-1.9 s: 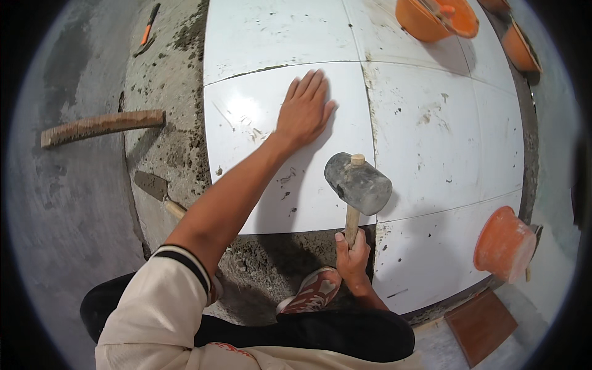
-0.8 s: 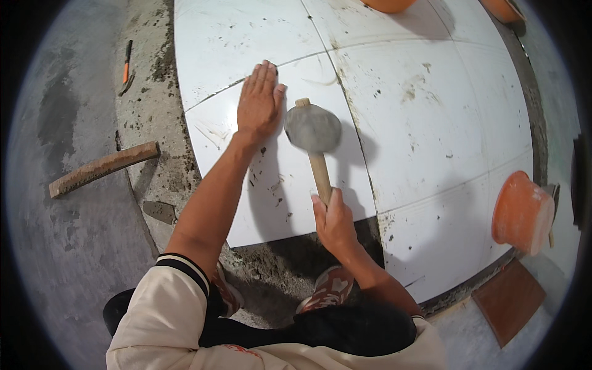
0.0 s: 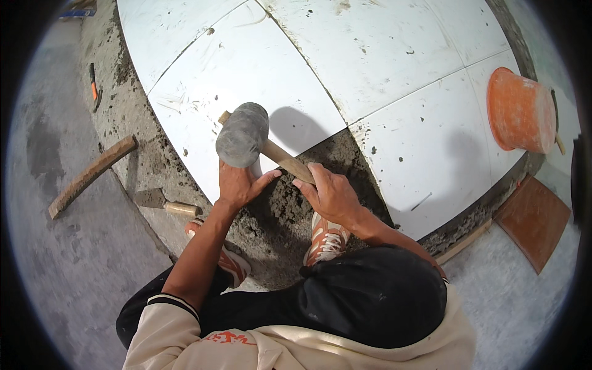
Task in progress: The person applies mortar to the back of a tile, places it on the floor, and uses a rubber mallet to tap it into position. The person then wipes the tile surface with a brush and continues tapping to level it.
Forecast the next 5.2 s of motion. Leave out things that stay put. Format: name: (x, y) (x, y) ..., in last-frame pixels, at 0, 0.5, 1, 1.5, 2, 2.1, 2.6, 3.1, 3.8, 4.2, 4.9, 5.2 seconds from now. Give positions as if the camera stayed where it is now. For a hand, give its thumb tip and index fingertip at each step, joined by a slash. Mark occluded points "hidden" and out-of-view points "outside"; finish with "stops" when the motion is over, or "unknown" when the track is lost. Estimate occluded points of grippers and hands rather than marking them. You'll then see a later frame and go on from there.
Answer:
rubber mallet with wooden handle: (252, 141) (275, 117) (280, 116) (328, 92) (263, 87) (258, 76) (246, 80) (278, 92) (273, 98) (265, 125) (253, 143) (244, 185)
right hand: (297, 185)/(310, 165) (298, 171)/(309, 167) (300, 169)/(309, 163) (333, 160)/(335, 161) (291, 141)/(297, 148) (283, 136)/(289, 144) (276, 135)/(285, 138) (308, 152)/(313, 159) (305, 156)/(311, 159) (293, 173)/(309, 163) (277, 191)/(289, 177) (282, 215)/(292, 196)

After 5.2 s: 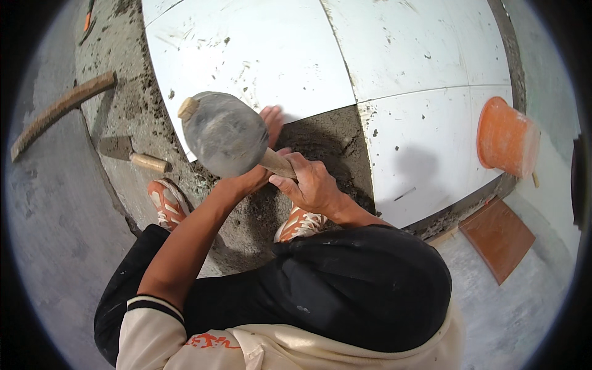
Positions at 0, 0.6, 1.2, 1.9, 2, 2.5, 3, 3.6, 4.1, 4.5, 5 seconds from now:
rubber mallet with wooden handle: (233, 141) (245, 134) (305, 76) (283, 80) (286, 82) (432, 98) (431, 103) (425, 97) stops
left hand: (286, 149)/(280, 115) (315, 139)/(330, 114) (228, 61)/(205, 43) (230, 60)/(206, 41) (229, 61)/(205, 42) (237, 43)/(220, 24) outside (88, 184)/(79, 172) (121, 214)/(117, 202) (123, 216)/(120, 205) (125, 224)/(121, 210)
right hand: (272, 180)/(283, 162) (288, 181)/(300, 166) (304, 139)/(315, 144) (291, 140)/(304, 140) (298, 141)/(310, 141) (416, 145)/(426, 146) (432, 141)/(441, 143) unknown

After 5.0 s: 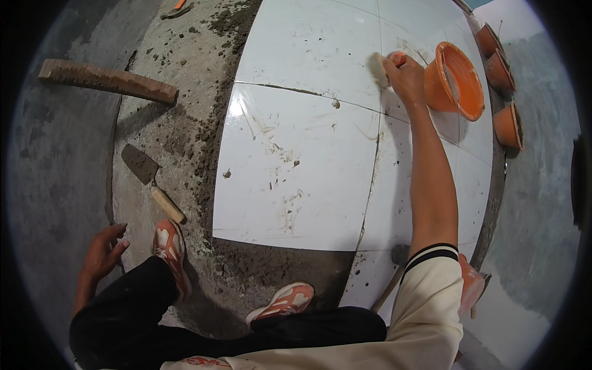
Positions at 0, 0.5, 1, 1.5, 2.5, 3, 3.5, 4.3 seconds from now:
paintbrush with orange-tipped handle: (387, 67) (403, 78) (389, 186) (376, 263) (486, 94) (454, 106) (359, 95) (236, 68)
left hand: (125, 246)/(123, 228) (124, 246)/(123, 229) (129, 235)/(129, 213) (132, 234)/(133, 211) (116, 248)/(112, 226) (124, 242)/(122, 218) (119, 258)/(115, 235) (117, 271)/(110, 248)
right hand: (387, 56)/(393, 64) (410, 66)/(410, 73) (394, 177)/(395, 186) (380, 254)/(382, 262) (497, 94)/(494, 93) (468, 116)/(466, 113) (370, 90)/(376, 94) (234, 56)/(242, 57)

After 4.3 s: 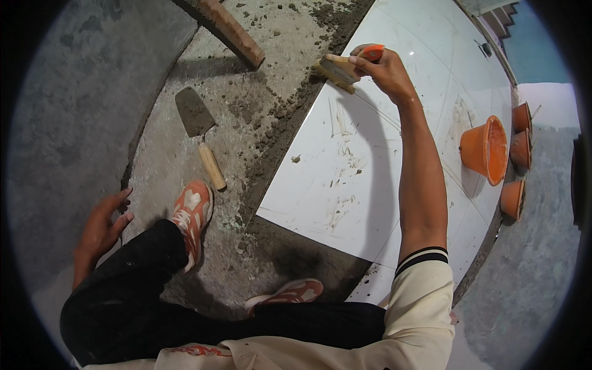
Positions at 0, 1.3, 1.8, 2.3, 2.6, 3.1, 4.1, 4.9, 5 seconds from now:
paintbrush with orange-tipped handle: (346, 68) (501, 153) (456, 160) (347, 28) (436, 132) (423, 104) (291, 223) (339, 136) (329, 146)
left hand: (128, 221)/(128, 192) (151, 205)/(154, 180) (145, 208)/(149, 181) (140, 218)/(141, 191) (131, 216)/(131, 189) stops
right hand: (351, 57)/(354, 61) (508, 164)/(507, 170) (465, 155)/(463, 159) (360, 21)/(360, 22) (439, 116)/(444, 126) (433, 93)/(432, 100) (319, 232)/(317, 228) (364, 123)/(360, 126) (353, 136)/(350, 140)

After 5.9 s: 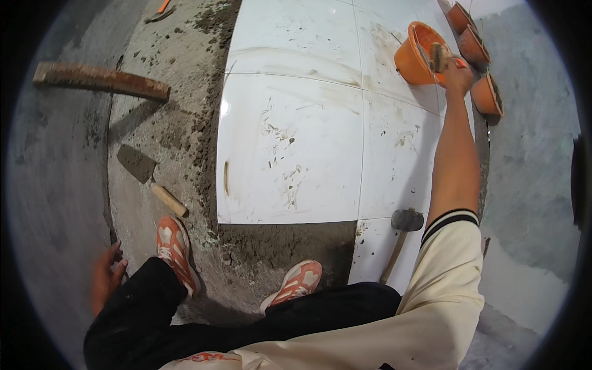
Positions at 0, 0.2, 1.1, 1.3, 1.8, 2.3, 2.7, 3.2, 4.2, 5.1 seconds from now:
paintbrush with orange-tipped handle: (443, 59) (440, 58) (380, 99) (376, 132) (380, 243) (348, 205) (333, 176) (290, 144) (474, 72) (436, 68)
left hand: (124, 264)/(118, 244) (126, 259)/(121, 239) (125, 240)/(120, 218) (125, 239)/(120, 219) (121, 235)/(117, 217) (102, 232)/(97, 220) (54, 301)/(33, 267) (118, 348)/(86, 308) (108, 330)/(83, 292) (85, 230)/(66, 221)
right hand: (449, 56)/(450, 59) (448, 55)/(451, 60) (395, 98)/(393, 102) (390, 129)/(390, 137) (394, 236)/(394, 240) (352, 226)/(355, 221) (333, 201)/(334, 194) (294, 174)/(288, 165) (482, 79)/(481, 77) (398, 252)/(398, 253)

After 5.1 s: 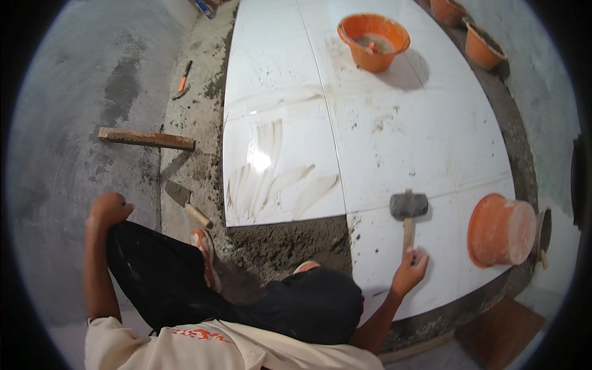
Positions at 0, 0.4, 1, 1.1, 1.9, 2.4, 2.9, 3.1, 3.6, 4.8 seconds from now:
rubber mallet with wooden handle: (409, 213) (411, 215) (409, 213) (408, 213) (408, 213) (386, 210) (313, 213) (309, 212) (318, 213) (290, 198)
left hand: (132, 211)/(123, 207) (149, 223)/(135, 219) (145, 229)/(132, 219) (144, 224)/(136, 208) (185, 206)/(190, 184) (256, 175)/(255, 157) (278, 166)/(270, 147) (276, 166)/(269, 147) (279, 172)/(268, 149) (301, 222)/(297, 199)
right hand: (414, 248)/(418, 250) (406, 247)/(414, 246) (405, 244)/(413, 244) (406, 243)/(414, 242) (406, 239)/(415, 238) (383, 238)/(391, 233) (308, 237)/(318, 230) (306, 236)/(315, 230) (316, 236)/(320, 230) (323, 219)/(322, 225)

